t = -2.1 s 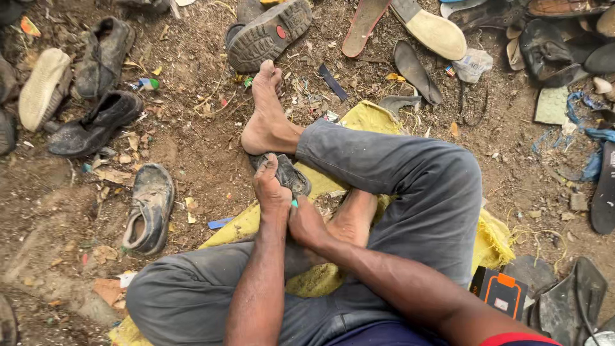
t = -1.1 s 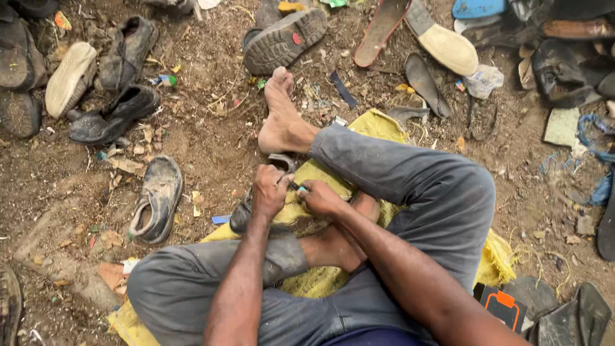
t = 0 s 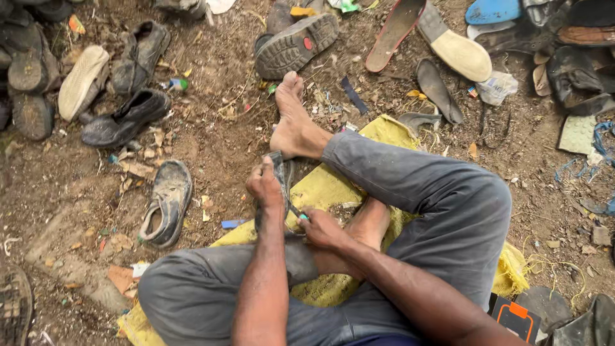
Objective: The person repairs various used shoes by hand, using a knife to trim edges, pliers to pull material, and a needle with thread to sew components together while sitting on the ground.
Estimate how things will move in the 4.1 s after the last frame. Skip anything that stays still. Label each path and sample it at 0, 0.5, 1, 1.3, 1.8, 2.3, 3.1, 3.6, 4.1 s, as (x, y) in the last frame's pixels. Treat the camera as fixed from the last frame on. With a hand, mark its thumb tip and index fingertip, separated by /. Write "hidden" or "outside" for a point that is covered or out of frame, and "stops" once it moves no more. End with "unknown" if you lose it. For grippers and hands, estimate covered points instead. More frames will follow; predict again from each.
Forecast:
knife with teal handle: (301, 215) (299, 197) (300, 230) (298, 224) (308, 200) (289, 193) (293, 240) (308, 239) (318, 193)
dusty dark leather shoe: (275, 190) (276, 190) (276, 180) (277, 181) (251, 192) (256, 194) (194, 232) hidden hidden
grey shoe sole: hidden hidden hidden hidden (283, 194) (279, 186) (278, 195) (278, 195) (289, 182)
left hand: (266, 156)/(275, 167) (288, 176)/(280, 178) (272, 168)/(275, 170) (254, 168)/(264, 163) (257, 188)/(236, 187) (261, 189)/(241, 187) (197, 231)/(159, 239) (269, 138)/(241, 119) (291, 195)/(294, 197)
right hand: (298, 217)/(303, 220) (296, 201)/(307, 208) (299, 236)/(305, 240) (292, 234)/(299, 240) (310, 213)/(309, 203) (296, 208)/(287, 190) (319, 243)/(311, 236) (324, 246)/(315, 232) (327, 205)/(322, 195)

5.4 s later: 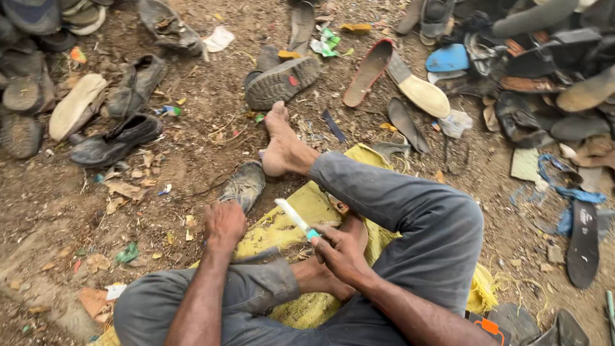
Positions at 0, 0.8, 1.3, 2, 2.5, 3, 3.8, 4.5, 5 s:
knife with teal handle: (305, 227) (247, 215) (250, 218) (251, 223) (253, 223) (252, 226) (254, 231) (263, 238) (276, 258)
dusty grey lace-up shoe: (240, 192) (236, 202) (235, 201) (236, 204) (236, 206) (233, 200) (239, 201) (245, 201) (254, 203)
left hand: (241, 214)/(233, 216) (234, 221)/(235, 226) (239, 226)/(239, 222) (242, 227)/(239, 228) (242, 225)/(244, 225) (243, 228)/(243, 225) (249, 222)/(245, 225) (255, 219)/(247, 228) (271, 213)/(267, 222)
right hand: (314, 241)/(308, 231) (260, 220)/(265, 221) (268, 232)/(271, 228) (257, 231)/(268, 228) (261, 233)/(272, 234) (266, 241)/(272, 238) (264, 244)/(270, 245) (263, 248)/(275, 262) (271, 259)/(277, 271)

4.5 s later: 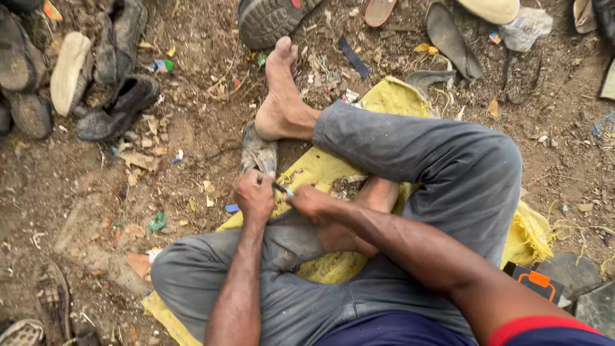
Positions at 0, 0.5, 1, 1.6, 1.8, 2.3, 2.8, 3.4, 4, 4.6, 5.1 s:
knife with teal handle: (285, 191) (301, 209) (307, 194) (315, 192) (321, 191) (316, 169) (313, 180) (305, 173) (295, 164) (301, 175) (289, 176)
dusty grey lace-up shoe: (258, 158) (266, 159) (281, 159) (289, 158) (293, 159) (268, 168) (269, 164) (270, 164) (262, 172) stops
left hand: (271, 176)/(264, 186) (285, 168)/(283, 178) (299, 162)/(299, 171) (304, 165)/(304, 162) (300, 183)/(298, 170) (301, 161)/(294, 159) (294, 154)/(290, 152) (289, 168)/(281, 164) (286, 156)/(271, 159) (278, 153)/(268, 164) (274, 154)/(269, 164)
right hand: (286, 201)/(301, 212) (296, 211)/(305, 220) (302, 211)/(304, 209) (311, 195)/(311, 203) (316, 194)/(319, 207) (314, 174)/(325, 182) (310, 182)/(320, 194) (301, 177)/(313, 187) (293, 169)/(301, 173) (293, 176)/(301, 184) (288, 184)/(300, 194)

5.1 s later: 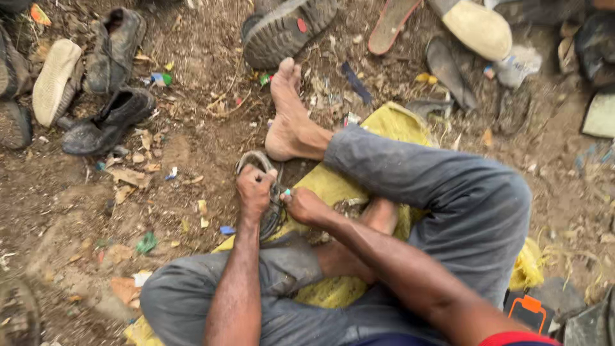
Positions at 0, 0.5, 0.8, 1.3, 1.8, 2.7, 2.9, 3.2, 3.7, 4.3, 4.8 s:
knife with teal handle: (286, 193) (295, 224) (300, 223) (302, 214) (302, 222) (308, 231) (313, 246) (331, 252) (342, 249) (280, 178) (259, 166)
dusty grey lace-up shoe: (260, 192) (258, 195) (261, 192) (265, 188) (266, 184) (273, 186) (300, 180) (284, 174) (279, 157) (248, 183) (247, 182)
brown shoe sole with dark rim: hidden hidden hidden hidden hidden hidden (314, 169) (301, 173) (286, 172) (269, 172) (254, 158)
left hand: (275, 171)/(268, 182) (272, 171)/(266, 181) (287, 188)/(267, 181) (283, 184)/(270, 181) (282, 184)/(268, 187) (275, 177)/(272, 176) (291, 177)/(293, 185) (280, 164)/(274, 168) (317, 154)/(264, 148) (261, 192)/(248, 190) (260, 183)/(259, 196)
right hand: (286, 202)/(297, 212) (296, 228)/(303, 234) (305, 225)/(306, 219) (300, 217)/(302, 215) (301, 230)/(305, 227) (309, 242)/(314, 243) (312, 255)/(318, 256) (331, 265)/(334, 265) (342, 266)/(342, 259) (290, 186)/(279, 169) (267, 171)/(268, 167)

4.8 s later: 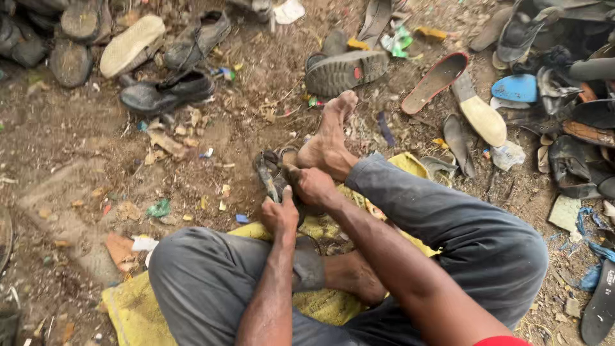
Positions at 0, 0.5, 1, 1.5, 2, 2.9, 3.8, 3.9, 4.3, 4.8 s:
knife with teal handle: (290, 171) (292, 172) (304, 190) (307, 196) (304, 188) (297, 180) (341, 199) (337, 196) (338, 193) (324, 195)
dusty grey lace-up shoe: (276, 181) (274, 181) (277, 188) (275, 191) (270, 187) (274, 182) (257, 170) (281, 165) (279, 164) (287, 157)
brown shoe sole with dark rim: (291, 161) (291, 162) (300, 177) (299, 179) (295, 172) (299, 184) (316, 181) stops
left hand: (289, 185)/(280, 198) (284, 189)/(277, 203) (284, 195)/(279, 207) (282, 195)/(278, 206) (281, 195)/(280, 202) (283, 192)/(277, 204) (273, 192)/(266, 199) (285, 193)/(279, 193) (295, 196)/(283, 188) (318, 203)/(291, 181)
right hand: (297, 177)/(296, 175) (299, 189)/(299, 183) (310, 201)/(302, 189) (312, 216)/(309, 198) (320, 204)/(306, 185) (307, 190)/(302, 184) (350, 212)/(341, 198) (350, 210)/(339, 195) (346, 201)/(338, 189) (331, 197)/(320, 190)

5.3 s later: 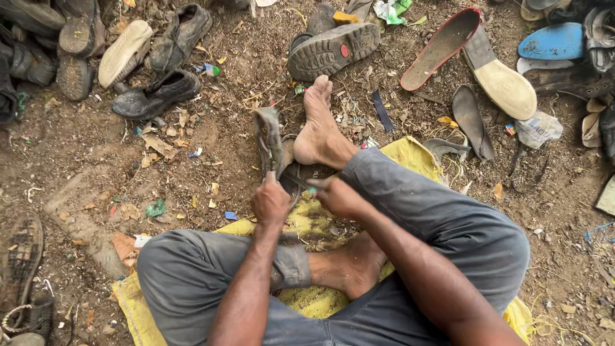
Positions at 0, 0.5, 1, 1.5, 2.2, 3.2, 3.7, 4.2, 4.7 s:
knife with teal handle: (307, 187) (304, 186) (306, 190) (309, 177) (281, 187) (315, 192) (302, 178) (291, 168) (279, 163)
dusty grey lace-up shoe: (271, 149) (165, 66) hidden hidden hidden hidden hidden hidden hidden
black leather shoe: (156, 96) (156, 96) (156, 96) (156, 96) (131, 91) (266, 144) (260, 150) (252, 152) (252, 151)
brown shoe sole with dark rim: (292, 173) (292, 173) (292, 173) (238, 174) hidden hidden hidden hidden hidden
left hand: (275, 179)/(269, 171) (239, 80)/(226, 72) (277, 136)/(269, 152) (211, 179)/(204, 181) (182, 67)/(167, 73) (260, 158)/(259, 159) (271, 166)/(262, 169) (268, 169)/(260, 166) (266, 167)/(262, 165)
right hand: (313, 190)/(304, 180) (321, 198)/(321, 204) (319, 200)/(312, 192) (313, 189)/(307, 173) (290, 195)/(284, 175) (318, 200)/(318, 192) (304, 188)/(308, 185) (298, 174)/(299, 174) (289, 171)/(295, 172)

